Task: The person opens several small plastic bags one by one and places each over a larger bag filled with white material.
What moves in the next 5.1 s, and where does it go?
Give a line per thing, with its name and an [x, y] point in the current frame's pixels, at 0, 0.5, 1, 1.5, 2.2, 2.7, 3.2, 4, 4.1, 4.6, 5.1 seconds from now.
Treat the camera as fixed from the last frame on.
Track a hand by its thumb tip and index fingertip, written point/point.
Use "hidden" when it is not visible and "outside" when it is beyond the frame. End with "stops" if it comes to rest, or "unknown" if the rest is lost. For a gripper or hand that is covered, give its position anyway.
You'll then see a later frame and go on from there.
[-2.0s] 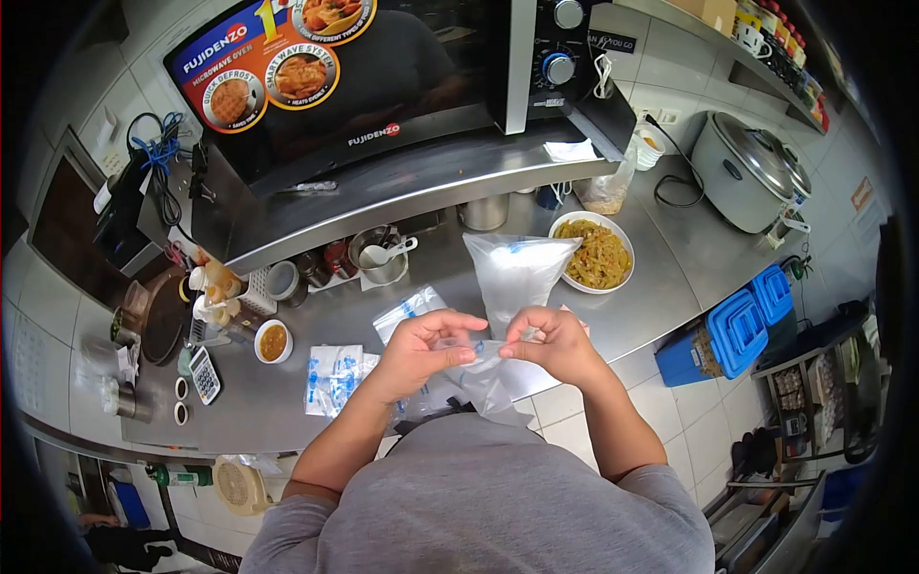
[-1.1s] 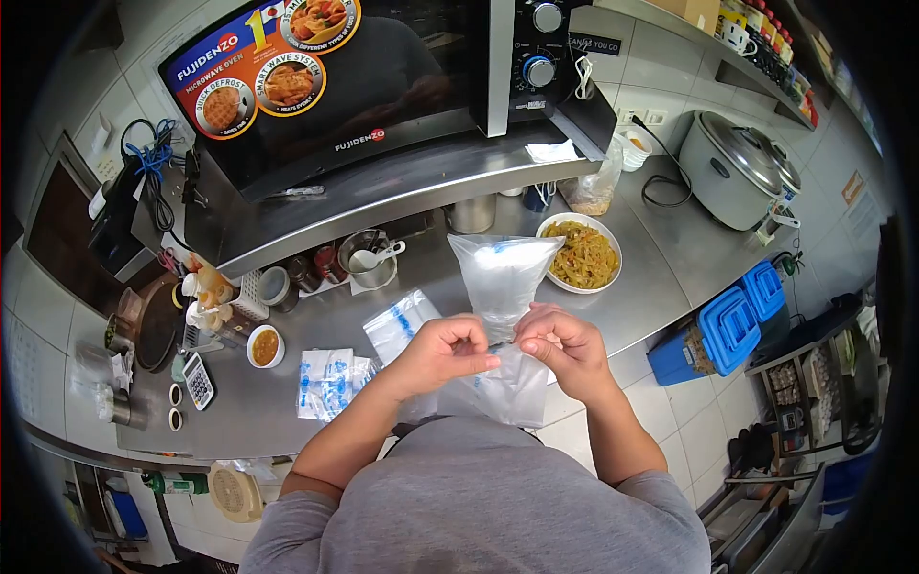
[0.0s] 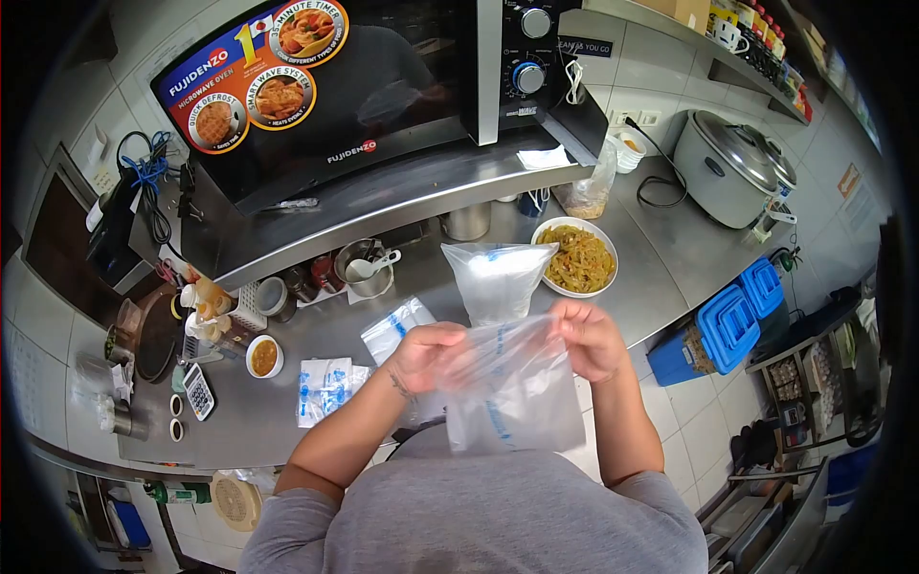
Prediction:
clear plastic bag with blue stripe: [510, 385] [497, 286] [505, 274] [514, 302] [482, 298] [493, 295] [481, 297] [464, 284] stops
clear plastic bag with blue stripe: hidden hidden hidden hidden hidden hidden hidden [403, 387] [404, 386] [397, 370] [387, 375]
stack of folded clear bags with blue stripe: [398, 330] [398, 330] [398, 330] [398, 330] [398, 330] [404, 342] [411, 386] [392, 398] [392, 397] [366, 321] [366, 321]
left hand: [447, 339]/[447, 353] [468, 292]/[479, 292] [510, 294]/[485, 265] [416, 376]/[410, 349] [323, 373]/[311, 363] [420, 345]/[394, 318] [418, 385]/[406, 370] [395, 370]/[393, 363] [398, 371]/[395, 364] [392, 387]/[386, 381] [383, 345]/[375, 349]
right hand: [567, 324]/[554, 325] [531, 290]/[523, 296] [510, 297]/[512, 278] [518, 345]/[528, 317] [467, 354]/[489, 325] [525, 327]/[528, 314] [469, 351]/[485, 344] [418, 377]/[422, 368] [421, 377]/[424, 370] [413, 377]/[412, 371] [407, 344]/[411, 337]

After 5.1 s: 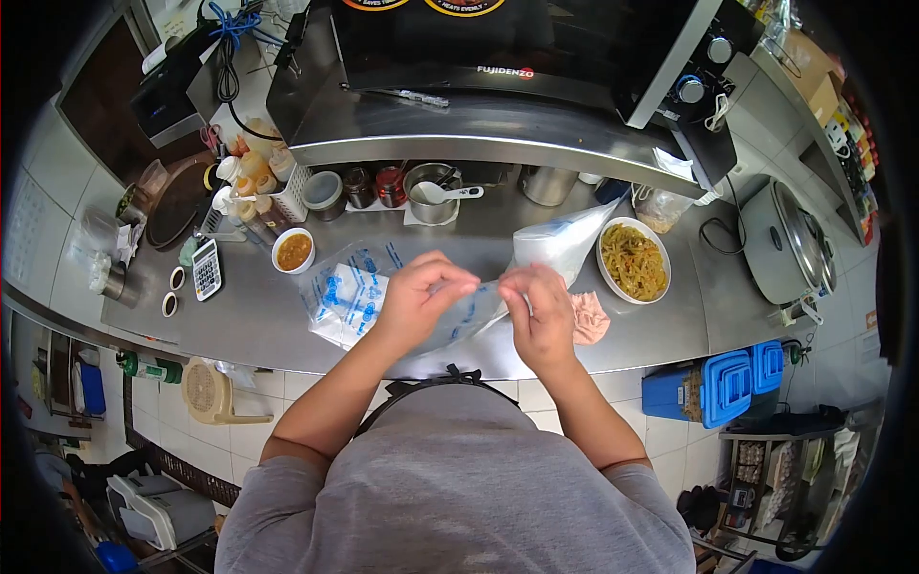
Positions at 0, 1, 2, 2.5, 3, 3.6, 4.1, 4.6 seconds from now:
clear plastic bag with blue stripe: [467, 313] [514, 291] [583, 329] [584, 324] [593, 323] [587, 304] [539, 266] [565, 237]
left hand: [473, 280]/[462, 281] [501, 274]/[484, 202] [578, 334]/[588, 303] [549, 281]/[550, 291] [565, 263]/[583, 266] [552, 274]/[566, 282] [509, 280]/[516, 275] [556, 274]/[537, 230]
right hand: [501, 288]/[508, 281] [551, 282]/[556, 276] [603, 276]/[604, 281] [655, 245]/[643, 246] [647, 221]/[635, 224] [643, 212]/[633, 215] [568, 249]/[564, 254] [547, 265]/[569, 234]

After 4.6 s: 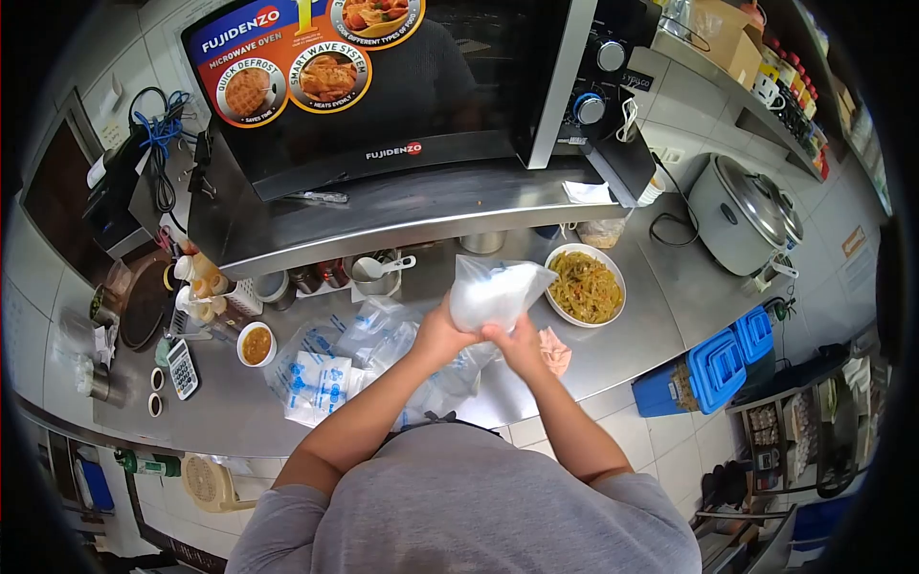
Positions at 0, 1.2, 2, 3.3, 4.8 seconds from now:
clear plastic bag with blue stripe: hidden [500, 411] [488, 308] [500, 296] [495, 304]
left hand: [493, 330]/[469, 290] [488, 389]/[481, 370] [456, 319]/[464, 316] [501, 348]/[492, 303] [469, 372]/[465, 364]
right hand: [480, 325]/[500, 287] [523, 367]/[519, 362] [521, 305]/[512, 308] [520, 332]/[528, 319] [486, 368]/[490, 362]

